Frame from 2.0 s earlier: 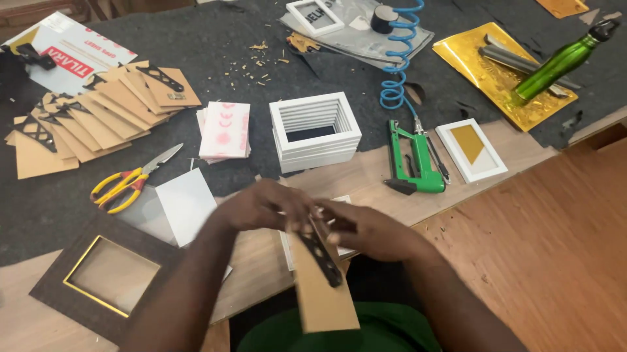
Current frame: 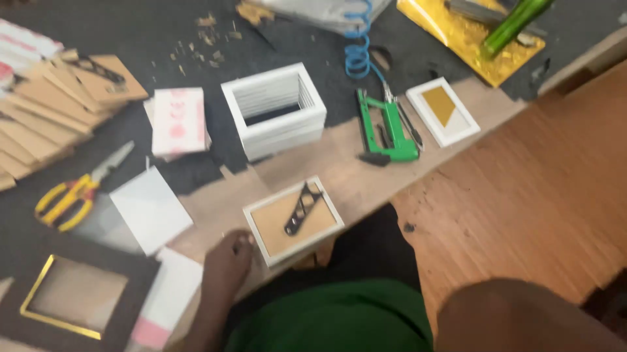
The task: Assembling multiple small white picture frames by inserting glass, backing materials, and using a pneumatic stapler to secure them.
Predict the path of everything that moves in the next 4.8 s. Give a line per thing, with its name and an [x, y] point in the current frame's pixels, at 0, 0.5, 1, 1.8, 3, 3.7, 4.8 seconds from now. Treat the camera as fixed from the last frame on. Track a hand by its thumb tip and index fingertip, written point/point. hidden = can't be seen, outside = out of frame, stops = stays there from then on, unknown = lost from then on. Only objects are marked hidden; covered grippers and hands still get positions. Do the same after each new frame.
brown backing board with black stand: [293, 220] [299, 223] [300, 223] [307, 228] [307, 222] [284, 217] [294, 216]
small white picture frame: [293, 220] [299, 224] [299, 223] [305, 228] [306, 223] [283, 218] [293, 216]
green pneumatic stapler: [386, 132] [385, 144] [411, 161] [272, 213] [282, 191] [310, 186] [287, 192]
left hand: [251, 246]/[250, 240] [269, 245]/[259, 226] [270, 247]/[260, 224] [274, 241]/[263, 219] [280, 216]/[274, 209] [276, 235]/[271, 212] [265, 221]/[260, 202]
right hand: [475, 312]/[461, 320] [390, 149]/[405, 145] [413, 169]/[418, 159] [294, 224]/[286, 202] [301, 203]/[303, 179] [317, 204]/[320, 181] [299, 209]/[303, 180]

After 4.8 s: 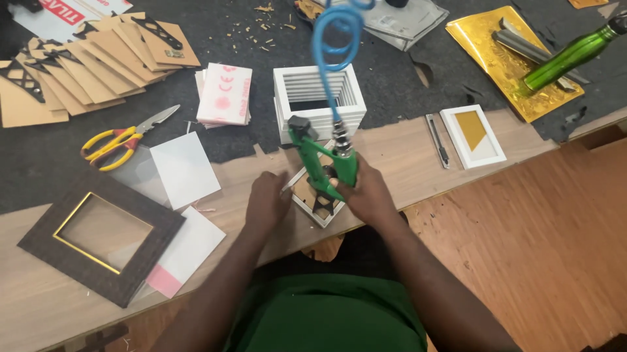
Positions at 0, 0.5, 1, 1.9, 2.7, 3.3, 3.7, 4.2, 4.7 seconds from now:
brown backing board with black stand: [319, 192] [327, 193] [329, 197] [309, 200] [478, 139] stops
small white picture frame: [319, 192] [327, 193] [329, 197] [309, 200] [478, 139] stops
green pneumatic stapler: [324, 163] [337, 145] [348, 152] [389, 171] stops
small white picture frame: hidden hidden hidden hidden hidden hidden [343, 95] [314, 170] [291, 193]
left hand: [292, 191]/[290, 173] [296, 194]/[297, 181] [295, 196]/[299, 183] [284, 181]/[285, 171] [337, 182]/[334, 178] [326, 190]/[325, 187] [354, 121]/[352, 111] [283, 165]/[283, 160] [261, 118]/[228, 88]
right hand: [332, 182]/[340, 156] [344, 168]/[352, 143] [354, 171]/[364, 147] [400, 169]/[411, 162] [515, 159]/[504, 164] [514, 154]/[516, 163] [509, 161]/[500, 161] [384, 180]/[379, 180] [366, 201]/[363, 201]

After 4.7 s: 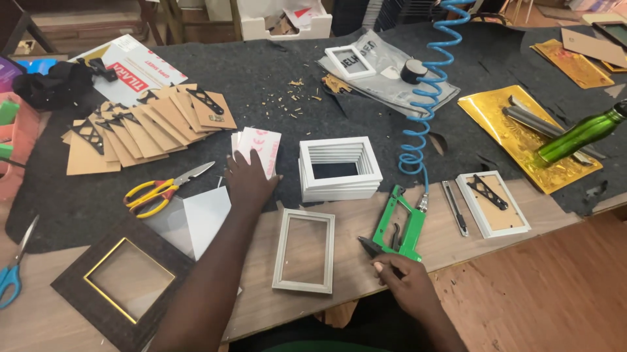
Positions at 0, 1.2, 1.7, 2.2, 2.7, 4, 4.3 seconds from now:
stack of plastic sheets with pink CE print: [257, 153] [230, 139] [206, 162] [218, 172] [217, 182] [214, 187] [218, 181]
left hand: [279, 178]/[251, 151] [215, 137]/[216, 139] [194, 170]/[199, 166] [209, 167]/[212, 165] [206, 182]/[208, 179] [208, 188]/[208, 184] [208, 182]/[210, 175]
right hand: [377, 266]/[375, 265] [366, 271]/[365, 267] [252, 206]/[248, 189] [247, 204]/[245, 173] [257, 202]/[248, 173] [259, 202]/[241, 172] [258, 202]/[246, 167]

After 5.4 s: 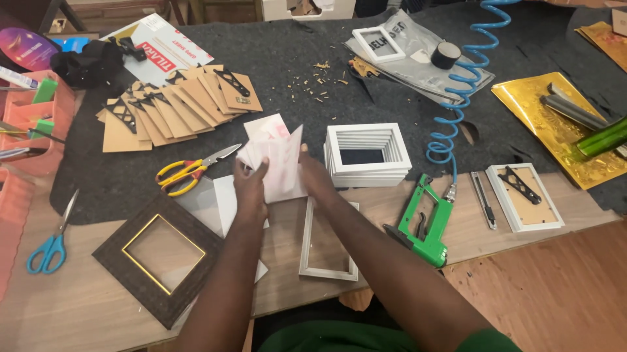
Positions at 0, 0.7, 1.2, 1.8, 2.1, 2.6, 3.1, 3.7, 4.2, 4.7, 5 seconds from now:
stack of plastic sheets with pink CE print: [273, 167] [210, 158] [227, 162] [282, 142] stops
stack of plastic sheets with red print: [266, 131] [266, 137] [268, 115] [279, 112] [302, 135] [287, 143] [285, 149] [313, 147] stops
plastic sheet with red LARA print: hidden hidden hidden hidden [273, 145] [250, 149] [242, 143] [361, 201] [405, 226] [418, 232] [335, 182]
plastic sheet with faint pink print: hidden hidden hidden hidden hidden hidden hidden hidden [381, 217] [372, 226] [380, 209]
left hand: [265, 161]/[244, 156] [204, 180]/[204, 164] [215, 177]/[210, 165] [286, 122]/[277, 107] [255, 143]/[271, 136] [232, 156]/[244, 150] [219, 153]/[227, 147] [337, 221]/[323, 192] [339, 226]/[346, 208] [348, 216]/[357, 211] [278, 180]/[280, 169]
right hand: [302, 149]/[291, 162] [263, 152]/[285, 134] [266, 142]/[280, 129] [292, 142]/[293, 118] [311, 150]/[297, 140] [304, 150]/[293, 147] [291, 150]/[298, 140] [337, 241]/[332, 204] [399, 243]/[375, 217] [392, 239]/[366, 222] [399, 214]/[391, 198]

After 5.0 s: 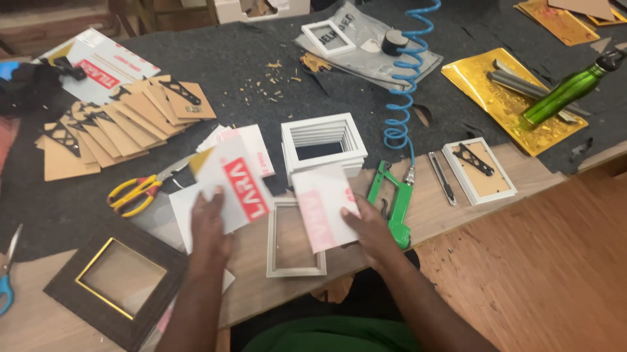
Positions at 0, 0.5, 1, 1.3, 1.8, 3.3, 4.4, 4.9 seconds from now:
small white picture frame: [297, 237] [297, 237] [298, 240] [302, 239] [298, 235] [298, 235] [313, 239] [311, 236]
plastic sheet with red LARA print: [233, 184] [229, 220] [291, 232] [290, 229] [292, 214] [292, 214] hidden hidden
plastic sheet with faint pink print: [326, 206] [236, 161] stops
brown backing board with black stand: [188, 100] [188, 100] [188, 100] [188, 100] [188, 100] [292, 251] [313, 240] [312, 237]
left hand: [221, 189]/[224, 178] [239, 236]/[246, 220] [270, 245]/[265, 228] [277, 248]/[274, 231] [242, 203]/[238, 191] [289, 206]/[296, 196] [292, 254]/[288, 225] [295, 259]/[283, 231]
right hand: [342, 208]/[336, 194] [305, 193]/[296, 210] [319, 242]/[318, 238] [314, 241]/[317, 231] [337, 244]/[337, 224] [315, 256]/[308, 248] [390, 213]/[409, 202] [399, 205]/[400, 199]

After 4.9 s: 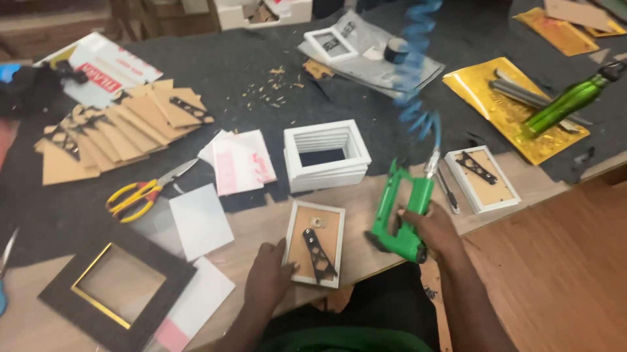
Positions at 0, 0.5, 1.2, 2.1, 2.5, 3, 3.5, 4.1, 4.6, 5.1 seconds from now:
green pneumatic stapler: [403, 212] [322, 224] [296, 236] [350, 195] [329, 198] [334, 196] [324, 201] [364, 195] stops
small white picture frame: [315, 243] [319, 246] [321, 241] [335, 242] [338, 244] [339, 229] [345, 225] [345, 233] [353, 238] [359, 243]
brown backing board with black stand: [315, 243] [318, 248] [319, 241] [334, 243] [338, 245] [335, 230] [345, 226] [345, 234] [354, 239] [360, 244]
left hand: [298, 267]/[286, 238] [301, 259]/[295, 233] [298, 260]/[297, 238] [318, 251]/[301, 218] [307, 221]/[310, 209] [316, 239]/[309, 211] [312, 226]/[314, 215] [315, 236]/[313, 221] [324, 220]/[321, 202] [338, 235]/[343, 205]
right hand: [405, 213]/[405, 206] [333, 242]/[336, 220] [315, 250]/[317, 231] [356, 213]/[362, 188] [335, 214]/[345, 193] [340, 215]/[350, 195] [333, 221]/[344, 197] [364, 210]/[376, 189] [365, 214]/[374, 197] [368, 205]/[378, 188]

